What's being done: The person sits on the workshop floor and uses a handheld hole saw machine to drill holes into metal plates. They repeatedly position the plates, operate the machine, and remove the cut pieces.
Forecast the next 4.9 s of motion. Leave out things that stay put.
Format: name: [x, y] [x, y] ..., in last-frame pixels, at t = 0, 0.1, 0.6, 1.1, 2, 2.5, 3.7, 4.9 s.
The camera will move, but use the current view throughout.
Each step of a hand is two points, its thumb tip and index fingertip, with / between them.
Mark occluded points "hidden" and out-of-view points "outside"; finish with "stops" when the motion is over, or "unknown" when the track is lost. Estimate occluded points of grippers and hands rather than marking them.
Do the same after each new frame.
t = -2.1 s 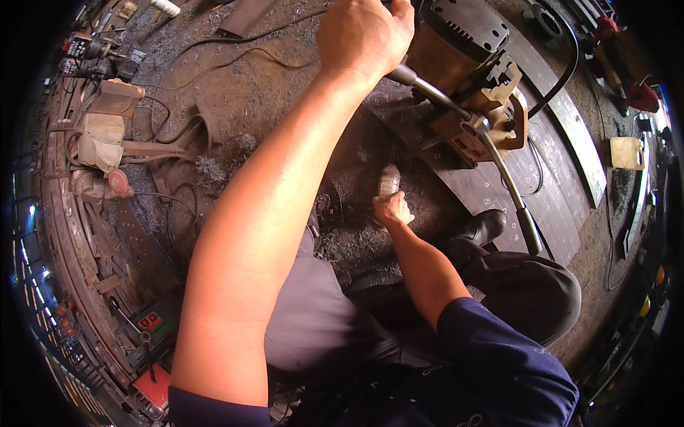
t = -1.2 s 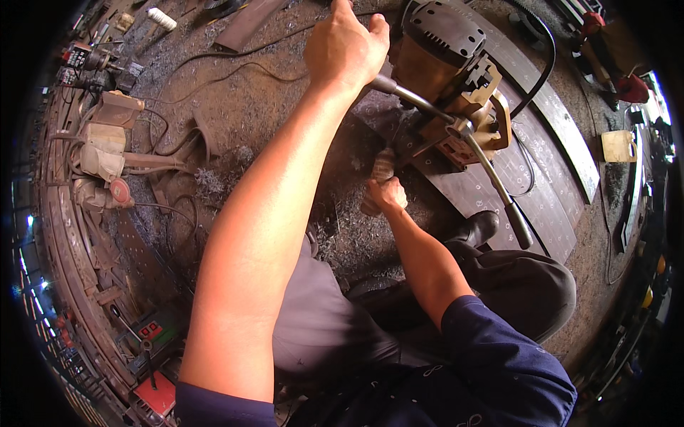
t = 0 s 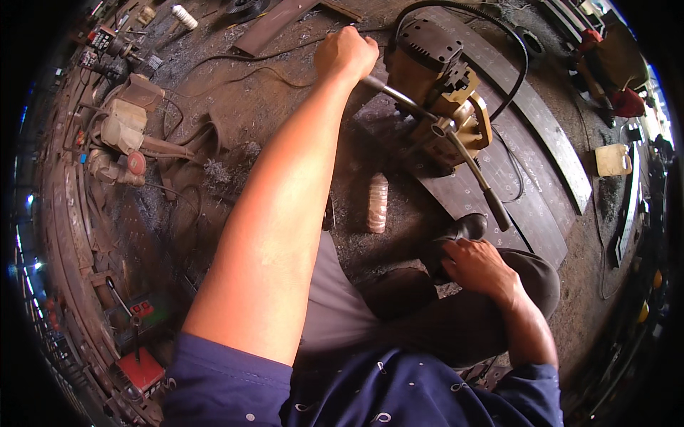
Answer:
left hand: [367, 40]/[352, 44] [362, 40]/[349, 45] [359, 41]/[345, 44] [357, 41]/[344, 44] [357, 42]/[343, 45] [356, 43]/[343, 45] [354, 44]/[341, 47] [349, 50]/[335, 52]
right hand: [452, 266]/[456, 255] [454, 252]/[460, 232] [459, 252]/[463, 227] unknown

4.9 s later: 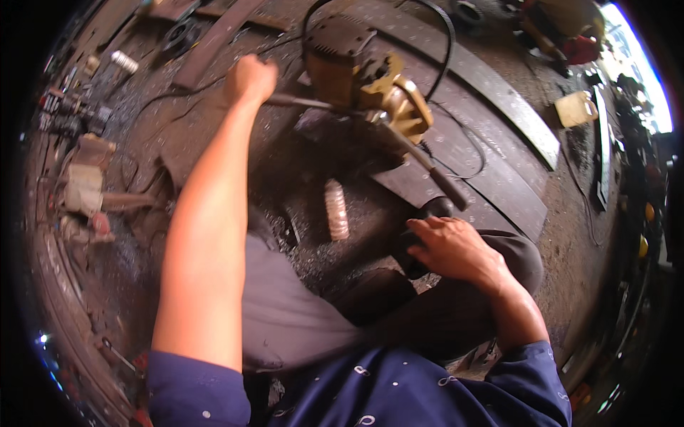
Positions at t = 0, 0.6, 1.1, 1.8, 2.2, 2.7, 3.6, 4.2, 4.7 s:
three-spoke feed handle of the yellow magnetic drill: [374, 116] [358, 114] [365, 112] [380, 114] [383, 113] [378, 112] [384, 112] stops
thin flat metal strip: [289, 226] [289, 226] [289, 226] [289, 226] [289, 226] [289, 226] [277, 163] [328, 140] [309, 139]
left hand: [269, 62]/[258, 67] [258, 60]/[250, 67] [221, 76]/[258, 68] [393, 163]/[388, 153] [410, 149]/[409, 145] [390, 170]/[382, 162] [305, 182]/[304, 186] [338, 156]/[338, 164] [333, 159]/[335, 166]
right hand: [417, 249]/[421, 226] [409, 243]/[411, 226] [393, 258]/[391, 234] [433, 187]/[446, 164] [425, 196]/[441, 171] [414, 185]/[432, 185] [375, 170]/[390, 173] stops

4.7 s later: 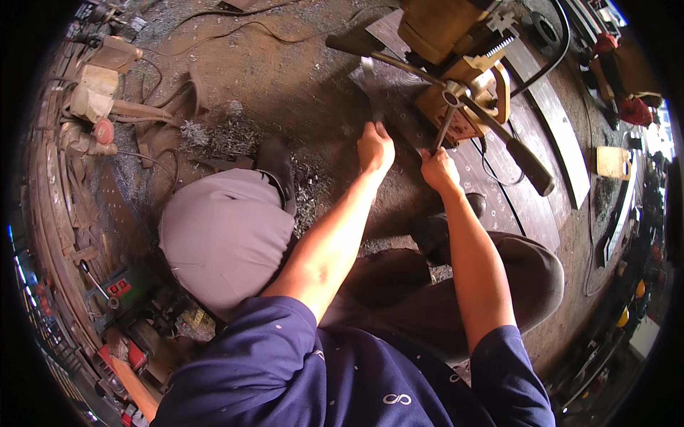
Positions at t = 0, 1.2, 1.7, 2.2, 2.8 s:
three-spoke feed handle of the yellow magnetic drill: [454, 94] [450, 89] [452, 93] [444, 86] [470, 102]
thin flat metal strip: [372, 93] [314, 126] [317, 119] [321, 186] [321, 186]
left hand: [384, 122]/[382, 130] [339, 133]/[341, 140] [335, 131]/[336, 133] [347, 93]/[346, 99] [443, 49]/[402, 54]
right hand: [423, 148]/[437, 155] [424, 147]/[437, 153] [421, 148]/[434, 154] [448, 169]/[458, 172] [502, 177]/[499, 173]

